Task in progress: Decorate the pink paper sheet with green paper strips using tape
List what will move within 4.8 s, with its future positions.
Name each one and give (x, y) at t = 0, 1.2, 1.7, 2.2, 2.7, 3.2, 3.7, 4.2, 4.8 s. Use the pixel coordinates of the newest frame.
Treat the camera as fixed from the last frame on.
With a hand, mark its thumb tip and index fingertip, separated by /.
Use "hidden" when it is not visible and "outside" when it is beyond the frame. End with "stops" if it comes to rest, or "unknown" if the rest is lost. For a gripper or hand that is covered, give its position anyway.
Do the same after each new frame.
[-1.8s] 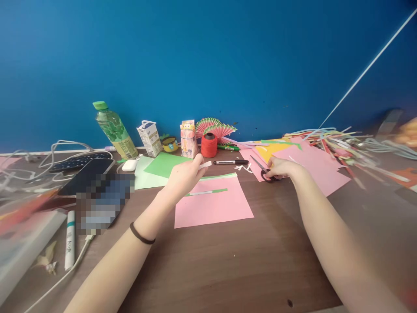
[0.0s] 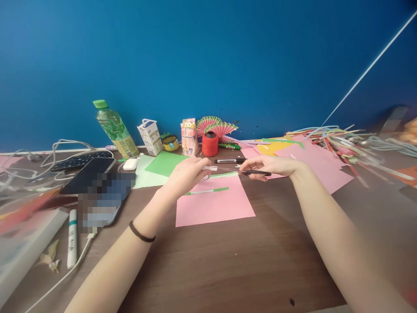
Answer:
black-handled scissors: (246, 172) (244, 174) (244, 174) (252, 171) (262, 171) (265, 172) (271, 174) stops
roll of white tape: (205, 176) (207, 176) (207, 177) (194, 166) (207, 176) (212, 170) (213, 174) (210, 174) (209, 171)
left hand: (208, 170)/(208, 172) (210, 171)/(211, 171) (210, 172)/(211, 172) (203, 166)/(204, 163) (207, 164)/(209, 158) (213, 167)/(216, 162) (213, 166)/(215, 167) (208, 164)/(209, 165) (215, 169)/(220, 167)
right hand: (248, 178)/(241, 175) (245, 179)/(238, 177) (244, 179)/(239, 178) (246, 175)/(245, 174) (266, 171)/(264, 171) (229, 159)/(218, 154) (221, 167)/(214, 165) (218, 173)/(215, 177) (220, 165)/(219, 167)

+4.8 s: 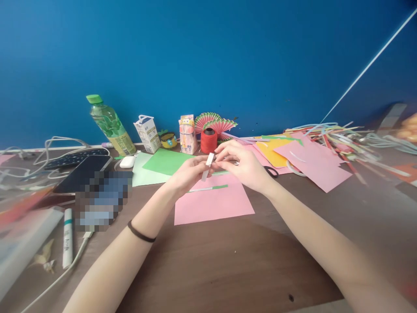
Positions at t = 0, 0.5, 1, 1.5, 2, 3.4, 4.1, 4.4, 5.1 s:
roll of white tape: (207, 169) (208, 170) (206, 170) (192, 167) (179, 169) stops
green paper strip: (205, 189) (205, 189) (205, 189) (205, 189) (205, 189) (190, 189) stops
short piece of white tape: (210, 158) (214, 160) (213, 160) (213, 164) (214, 166) hidden hidden hidden (224, 184)
left hand: (213, 167)/(219, 165) (215, 165)/(221, 171) (213, 166)/(214, 174) (190, 173)/(197, 172) (210, 166)/(208, 173) (218, 176)/(217, 184) (219, 178)/(219, 185) stops
right hand: (219, 162)/(218, 164) (222, 158)/(220, 160) (220, 160)/(218, 162) (219, 162)/(217, 163) (224, 164)/(218, 163) (236, 161)/(232, 165) (234, 166)/(231, 169) stops

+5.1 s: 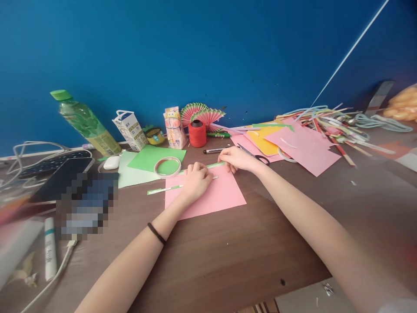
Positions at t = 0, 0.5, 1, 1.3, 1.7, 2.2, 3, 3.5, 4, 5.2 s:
green paper strip: (178, 186) (178, 186) (178, 187) (178, 186) (178, 186) (178, 186) (178, 187) (176, 187) (195, 173) (203, 188)
short piece of white tape: (214, 177) (214, 178) (214, 177) (215, 177) hidden hidden hidden (212, 170) (209, 157) (207, 152)
left hand: (210, 174)/(209, 180) (210, 174)/(209, 180) (210, 174)/(209, 180) (210, 174)/(208, 180) (210, 174)/(209, 179) (211, 174)/(210, 180) (209, 177)/(207, 182) (206, 171)/(206, 177) (205, 161)/(206, 165) (208, 157)/(208, 160)
right hand: (222, 159)/(220, 164) (220, 163)/(221, 165) (215, 174)/(221, 172) (215, 176)/(220, 172) (218, 174)/(222, 172) (215, 177)/(222, 174) (216, 177)/(222, 173) (216, 167)/(217, 169) (211, 149)/(212, 160) (209, 156)/(207, 158)

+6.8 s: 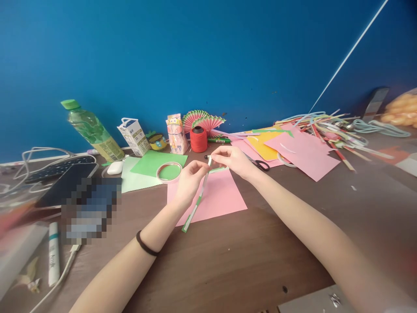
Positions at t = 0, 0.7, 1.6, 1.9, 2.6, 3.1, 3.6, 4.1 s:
green paper strip: (201, 194) (197, 196) (206, 167) (206, 167) (199, 197) (194, 195) (178, 207) (202, 163)
left hand: (208, 167)/(209, 170) (207, 170)/(208, 173) (204, 171)/(203, 174) (204, 172)/(201, 175) (209, 165)/(210, 172) (209, 166)/(209, 172) (208, 166)/(207, 171) (202, 164)/(202, 169)

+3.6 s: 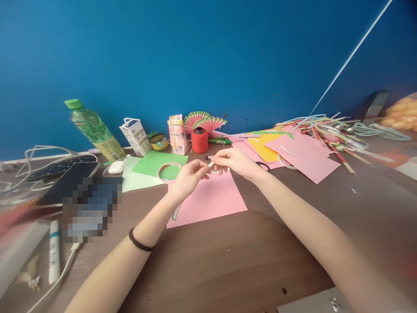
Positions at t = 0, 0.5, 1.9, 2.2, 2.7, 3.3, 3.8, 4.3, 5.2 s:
green paper strip: (179, 207) (203, 163) (206, 163) (206, 163) (201, 161) (205, 165) (207, 170) (207, 172) (209, 177)
short piece of white tape: (211, 164) (207, 160) (208, 160) (210, 159) (241, 158) hidden hidden hidden hidden
left hand: (209, 167)/(208, 172) (203, 165)/(204, 169) (205, 167)/(209, 170) (205, 166)/(208, 170) (198, 163)/(198, 168) (201, 168)/(203, 171) (207, 172)/(207, 178) (205, 170)/(205, 178) (205, 179)/(205, 186)
right hand: (211, 161)/(214, 168) (215, 153)/(214, 154) (213, 165)/(209, 168) (216, 160)/(213, 163) (246, 149)/(243, 154) (227, 152)/(223, 155) (211, 172)/(211, 174) (212, 172)/(213, 173) (211, 176)/(210, 182)

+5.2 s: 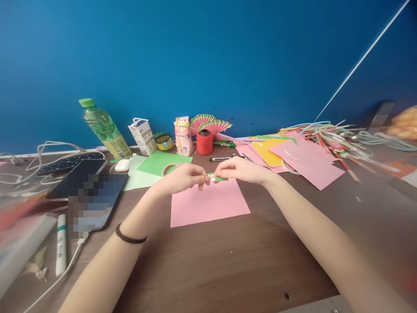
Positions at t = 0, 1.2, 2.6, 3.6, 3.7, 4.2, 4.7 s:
green paper strip: (214, 177) (206, 164) hidden hidden hidden (213, 175) (201, 167)
long white tape backing strip: (211, 176) (210, 162) hidden hidden hidden (218, 163) (249, 146)
left hand: (211, 179)/(210, 187) (204, 169)/(205, 177) (209, 176)/(214, 184) (209, 178)/(213, 185) (210, 178)/(214, 185) (207, 176)/(211, 182) (200, 170)/(206, 173)
right hand: (217, 177)/(216, 183) (222, 156)/(216, 157) (214, 170)/(210, 176) (214, 172)/(211, 177) (215, 171)/(211, 177) (232, 156)/(228, 159) (255, 150)/(253, 155)

